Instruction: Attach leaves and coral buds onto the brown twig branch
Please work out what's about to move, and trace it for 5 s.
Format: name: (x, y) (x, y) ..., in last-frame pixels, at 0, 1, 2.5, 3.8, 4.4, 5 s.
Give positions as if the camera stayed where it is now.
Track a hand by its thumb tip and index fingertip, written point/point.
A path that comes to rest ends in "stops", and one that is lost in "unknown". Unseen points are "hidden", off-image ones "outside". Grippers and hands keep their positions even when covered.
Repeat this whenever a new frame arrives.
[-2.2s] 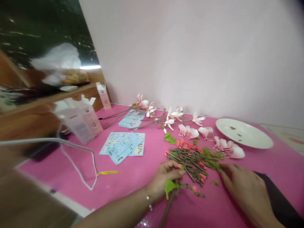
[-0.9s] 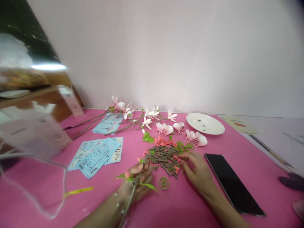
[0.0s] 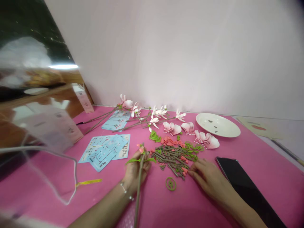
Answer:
brown twig branch with leaves and coral buds: (142, 165) (141, 158) (168, 194) (171, 202) (170, 205) (170, 202)
short green connector rod: hidden hidden (188, 178) (185, 185) (186, 190) (185, 184)
left hand: (146, 147)/(143, 151) (139, 140)/(141, 145) (173, 184)/(174, 186) (178, 191)/(175, 197) (177, 195)/(176, 201) (177, 191)/(175, 195)
right hand: (191, 169)/(193, 175) (174, 183)/(173, 187) (190, 179)/(191, 181) (188, 175)/(193, 186) (189, 181)/(193, 192) (188, 177)/(187, 183)

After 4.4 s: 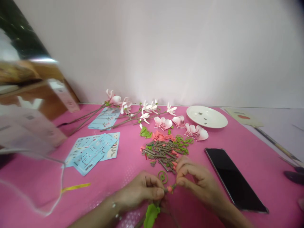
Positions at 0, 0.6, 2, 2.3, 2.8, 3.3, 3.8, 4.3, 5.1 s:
brown twig branch with leaves and coral buds: (158, 203) (158, 200) (151, 201) (153, 201) (155, 192) (155, 193) (156, 196) (148, 209) (151, 217)
green plastic ring piece: (162, 177) (162, 177) hidden hidden (179, 156) (173, 156) (173, 156) (173, 158) (172, 165)
short green connector rod: (174, 186) (173, 179) (168, 177) (170, 176) (171, 167) (172, 169) (173, 175) (170, 187) (172, 196)
left hand: (165, 192)/(165, 197) (164, 188)/(164, 191) (155, 193)/(157, 190) (155, 190)/(157, 186) (158, 182)/(160, 182) (159, 184)/(162, 183) (157, 193)/(163, 189) (148, 206)/(156, 198) (152, 214)/(158, 205)
right hand: (176, 177)/(181, 187) (176, 172)/(175, 178) (165, 178)/(159, 180) (166, 178)/(161, 180) (182, 160)/(178, 156) (177, 161)/(173, 157) (176, 164)/(175, 157) (172, 161)/(170, 155) (194, 138)/(193, 138)

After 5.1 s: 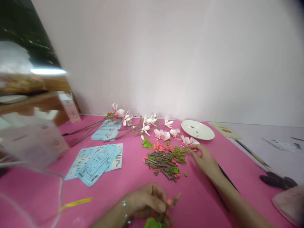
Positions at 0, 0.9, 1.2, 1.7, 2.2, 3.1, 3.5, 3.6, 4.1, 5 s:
brown twig branch with leaves and coral buds: (163, 215) (164, 204) (163, 193) (164, 191) (165, 193) (165, 193) (167, 199) (167, 199) (167, 199) (159, 190)
short green connector rod: (179, 196) (176, 181) (172, 172) (172, 171) hidden hidden hidden hidden hidden hidden
small green calyx piece: (168, 143) (169, 145) (170, 146) (174, 166) (174, 169) (174, 171) (176, 174) (176, 173) (176, 174) (164, 164)
left hand: (164, 211)/(167, 207) (166, 196)/(166, 193) (167, 182)/(163, 187) (168, 180)/(165, 187) (168, 181)/(166, 189) (167, 182)/(166, 189) (169, 187)/(168, 193) (169, 187)/(167, 192) (169, 187)/(168, 192) (159, 175)/(163, 183)
right hand: (190, 148)/(188, 148) (167, 141)/(167, 141) (171, 144)/(170, 146) (176, 166)/(174, 164) (176, 170)/(175, 170) (178, 171)/(170, 167) (177, 175)/(178, 178) (178, 173)/(175, 176) (178, 175)/(177, 177) (173, 175)/(170, 177)

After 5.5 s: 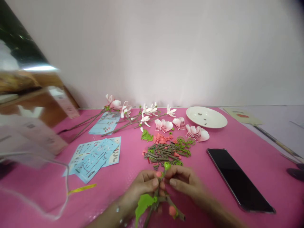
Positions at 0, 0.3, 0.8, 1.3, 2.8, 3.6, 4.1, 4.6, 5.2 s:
brown twig branch with leaves and coral buds: (156, 198) (163, 209) (165, 210) (166, 211) (158, 196) stops
small green calyx piece: (167, 166) (177, 179) (178, 181) (179, 182) (169, 168) (171, 170) stops
left hand: (159, 182)/(162, 187) (166, 194)/(167, 194) (167, 197)/(167, 197) (167, 200)/(169, 199) (166, 179)/(162, 187) (167, 176)/(166, 188) stops
right hand: (171, 182)/(168, 178) (181, 179)/(171, 172) (183, 182)/(172, 178) (184, 184)/(173, 178) (177, 164)/(175, 166) (173, 171)/(173, 170) (174, 171)/(174, 171) (174, 172)/(172, 167) (178, 168)/(174, 171)

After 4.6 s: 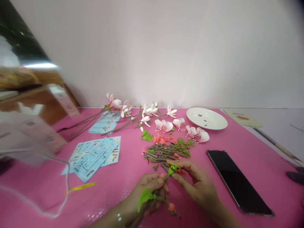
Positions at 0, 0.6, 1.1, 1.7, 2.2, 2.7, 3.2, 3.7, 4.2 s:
brown twig branch with leaves and coral buds: (156, 196) (156, 196) (157, 198) (159, 200) (158, 199) (158, 199) (160, 203) (162, 206) (161, 206)
green plastic ring piece: (174, 165) (173, 167) (173, 168) (174, 169) (174, 169) (173, 170) (177, 174) (179, 178) (178, 177)
small green calyx piece: (171, 171) (172, 171) (172, 172) (173, 174) (173, 174) (173, 174) (176, 179) stops
left hand: (165, 176)/(167, 190) (165, 176)/(167, 190) (164, 178)/(167, 191) (167, 179)/(169, 193) (168, 179)/(168, 192) (168, 179)/(168, 192) (171, 184)/(170, 198) (173, 188)/(170, 202) (172, 187)/(168, 200)
right hand: (173, 172)/(172, 167) (178, 168)/(174, 172) (177, 170)/(173, 164) (177, 172)/(171, 165) (176, 172)/(170, 165) (174, 171)/(170, 165) (176, 171)/(175, 174) (179, 170)/(174, 185) (179, 172)/(173, 183)

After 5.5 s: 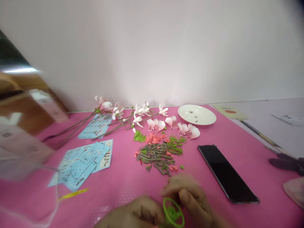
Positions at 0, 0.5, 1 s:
right hand: (179, 190)/(161, 198) (161, 179)/(156, 181) (158, 175)/(159, 179)

